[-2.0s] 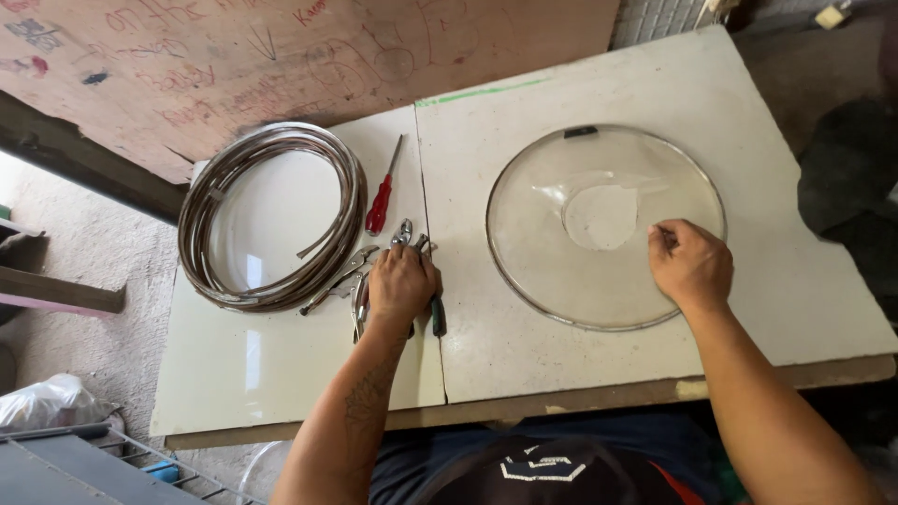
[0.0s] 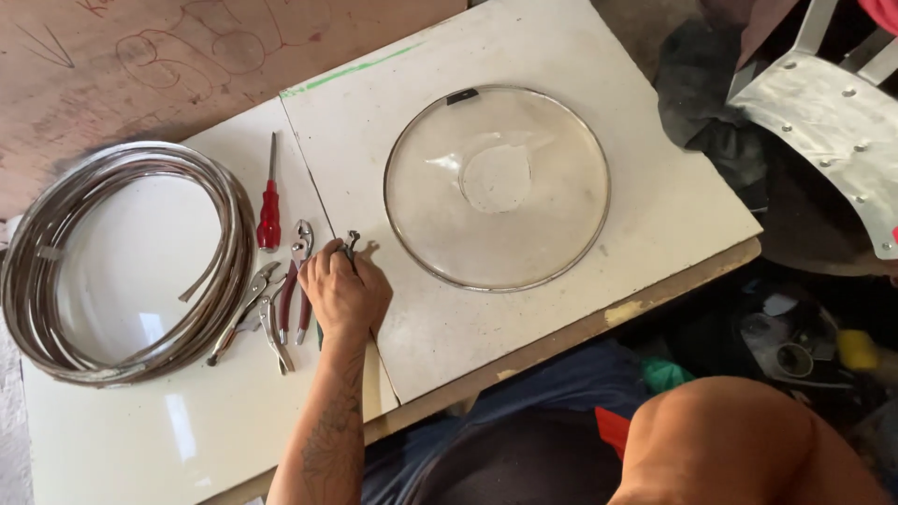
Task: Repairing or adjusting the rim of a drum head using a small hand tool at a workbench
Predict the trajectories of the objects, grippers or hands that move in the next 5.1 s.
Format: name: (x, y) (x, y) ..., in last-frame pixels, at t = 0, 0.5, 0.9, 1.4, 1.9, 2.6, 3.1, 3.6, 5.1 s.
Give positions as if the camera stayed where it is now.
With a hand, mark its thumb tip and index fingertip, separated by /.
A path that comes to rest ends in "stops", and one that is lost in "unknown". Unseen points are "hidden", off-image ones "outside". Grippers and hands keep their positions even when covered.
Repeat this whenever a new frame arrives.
clear drum head with metal rim: (497, 188) (497, 188) (497, 188) (497, 188) (497, 188) (497, 188) (497, 188) (490, 192) (515, 155)
small gray metal chisel: (349, 250) (351, 253) (352, 254) (353, 248) (355, 250) (354, 252) (354, 247) (421, 257) (442, 315)
left hand: (357, 264)/(350, 267) (355, 263)/(349, 266) (359, 264)/(352, 265) (361, 260)/(354, 263) (359, 263)/(352, 266) (359, 262)/(351, 259) (358, 265)/(350, 260) (424, 271)/(420, 275) (442, 342)/(454, 307)
right hand: outside (645, 377)/(655, 377) (632, 257)/(627, 254) (586, 159)/(592, 158) (581, 169)/(586, 170) (582, 168)/(586, 174) (605, 154)/(607, 156) (582, 162)/(595, 168) (697, 122)/(656, 154)

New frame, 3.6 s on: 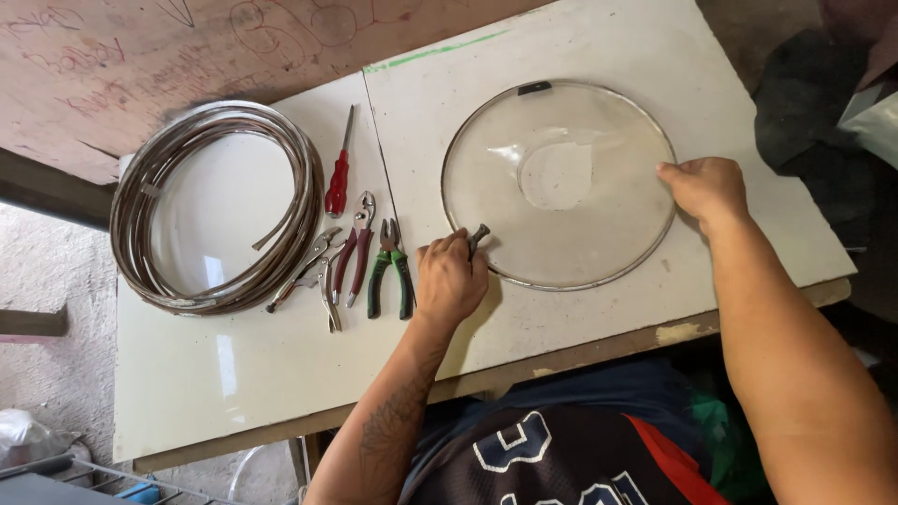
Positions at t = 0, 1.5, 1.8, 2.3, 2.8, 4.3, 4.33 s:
clear drum head with metal rim: (558, 184) (609, 144) (607, 143) (594, 148) (569, 159) (607, 157) (605, 158)
small gray metal chisel: (476, 240) (489, 299) (487, 297) (484, 293) (481, 290) (492, 300) (492, 300)
left hand: (477, 254)/(472, 257) (486, 325)/(502, 294) (482, 323)/(500, 305) (482, 313)/(497, 311) (483, 306)/(475, 320) (487, 318)/(478, 329) (488, 319)/(478, 330)
right hand: (658, 166)/(672, 174) (804, 137)/(747, 166) (802, 145)/(745, 180) (798, 155)/(736, 198) (787, 173)/(734, 197) (807, 182)/(759, 203) (804, 179)/(760, 201)

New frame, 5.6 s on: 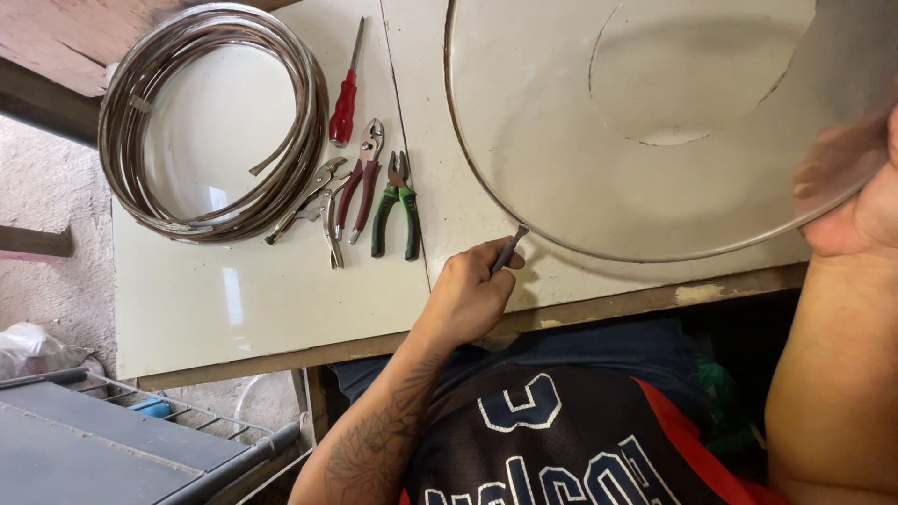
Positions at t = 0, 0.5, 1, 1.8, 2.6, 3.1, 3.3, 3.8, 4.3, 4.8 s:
clear drum head with metal rim: (682, 77) (677, 76) (667, 83) (664, 84) (667, 81) (646, 88) (647, 85) (654, 75) (665, 72) (644, 87)
left hand: (498, 276)/(519, 261) (497, 269)/(516, 264) (503, 260)/(512, 270) (505, 263)/(492, 274) (503, 263)/(518, 266) (502, 260)/(488, 277) (498, 264)/(485, 274) (502, 263)/(508, 264) (500, 265)/(519, 261) (506, 256)/(498, 275)
right hand: outside/(831, 143) (897, 113)/(832, 143) (897, 124)/(809, 157) (891, 107)/(846, 105) (896, 99)/(864, 84) (896, 119)/(861, 99) outside/(863, 101) (889, 80)/(851, 82) outside/(861, 85) outside/(868, 98)

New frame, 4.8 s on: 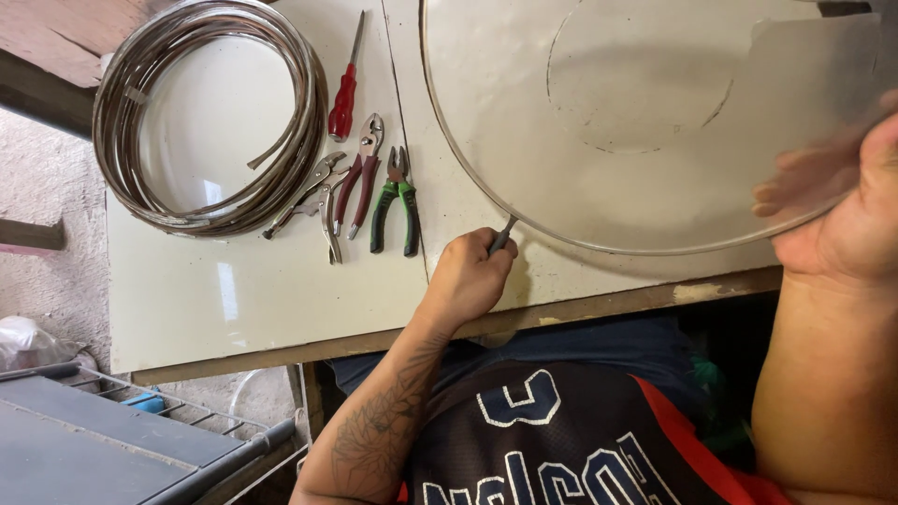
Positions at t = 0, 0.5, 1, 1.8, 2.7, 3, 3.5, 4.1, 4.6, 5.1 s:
clear drum head with metal rim: (645, 81) (658, 71) (661, 62) (635, 80) (678, 68) (685, 62) (670, 67) (668, 60) (676, 66) (676, 65)
left hand: (505, 250)/(497, 270) (508, 259)/(491, 276) (498, 263)/(515, 259) (506, 246)/(497, 267) (505, 260)/(523, 252) (508, 260)/(526, 251) (507, 255)/(525, 252) (512, 258)/(509, 266) (511, 258)/(528, 249) (514, 251)/(530, 243)
right hand: (897, 123)/(868, 95) (866, 74)/(837, 87) (894, 78)/(857, 87) (893, 118)/(861, 106) outside/(873, 89) (897, 110)/(823, 130) (895, 122)/(813, 147) outside/(870, 77) (894, 98)/(843, 108) (892, 118)/(830, 143)

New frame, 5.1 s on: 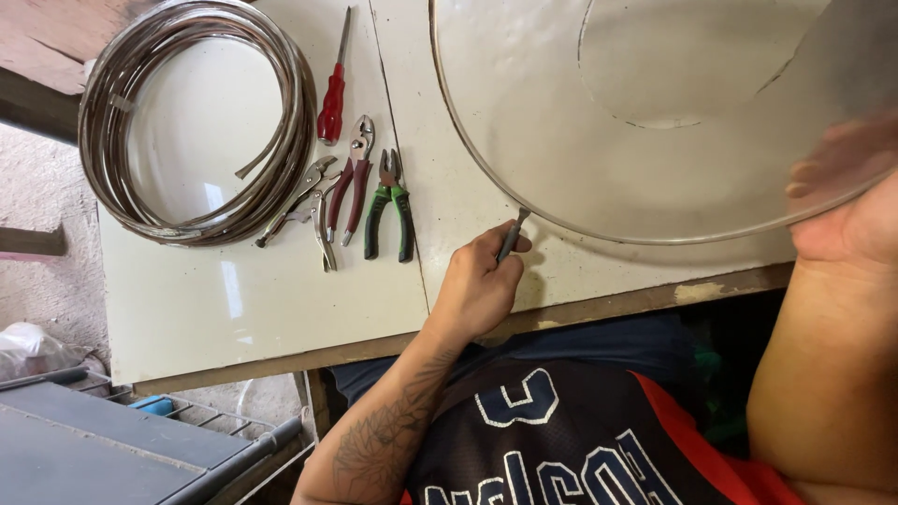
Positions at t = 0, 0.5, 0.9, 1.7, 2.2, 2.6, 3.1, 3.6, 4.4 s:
clear drum head with metal rim: (673, 62) (662, 64) (662, 58) (650, 76) (632, 122) (638, 127) stops
small gray metal chisel: (512, 236) (510, 231) (508, 234) (460, 218) (362, 167) (365, 160) stops
left hand: (508, 260)/(525, 249) (509, 248)/(511, 261) (505, 255)/(496, 267) (461, 242)/(475, 238) (371, 181)/(364, 166) (371, 173)/(364, 163) (380, 176)/(371, 171) (380, 175)/(373, 171) (380, 177)/(370, 163)
right hand: outside/(838, 139) outside/(828, 147) outside/(881, 77) (818, 86)/(803, 98) (766, 131)/(768, 149) (761, 147)/(785, 130) unknown

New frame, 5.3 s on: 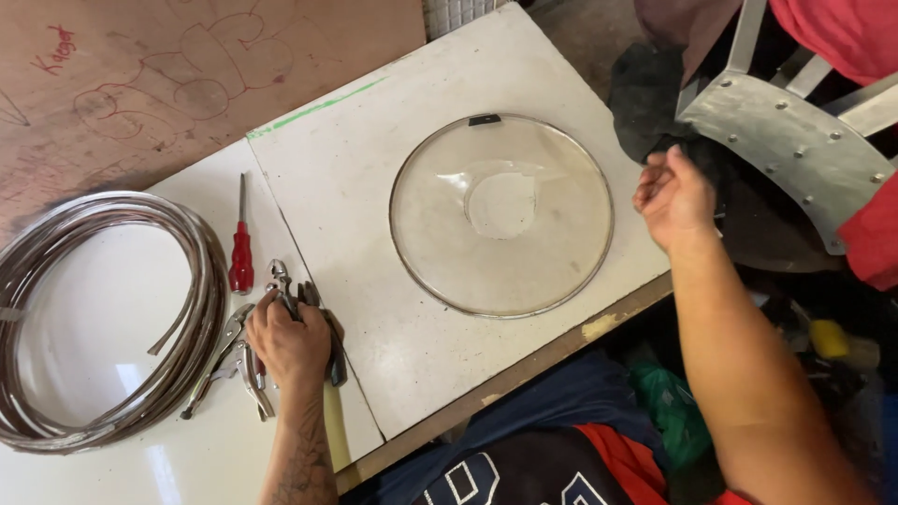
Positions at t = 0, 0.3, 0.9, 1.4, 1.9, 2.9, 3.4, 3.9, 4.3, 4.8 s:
clear drum head with metal rim: (501, 215) (501, 215) (501, 215) (501, 215) (501, 215) (504, 216) (511, 203) (511, 181) stops
small gray metal chisel: (289, 303) (288, 302) (289, 303) (291, 307) (287, 306) (419, 275) (400, 279) (433, 348) (453, 339) (449, 333)
left hand: (300, 310)/(288, 307) (299, 312)/(287, 308) (299, 310)/(287, 305) (300, 312)/(290, 303) (298, 313)/(288, 305) (423, 293)/(417, 284) (401, 303)/(398, 299) (442, 365)/(449, 347) (452, 368)/(464, 335) (450, 357)/(467, 345)
right hand: (668, 151)/(651, 159) (662, 168)/(652, 173) (661, 247)/(633, 252) (572, 409)/(557, 418) (615, 381)/(618, 384) (595, 200)/(614, 198) (608, 172)/(610, 175) (640, 164)/(627, 160) (686, 163)/(654, 150) (684, 173)/(639, 175)

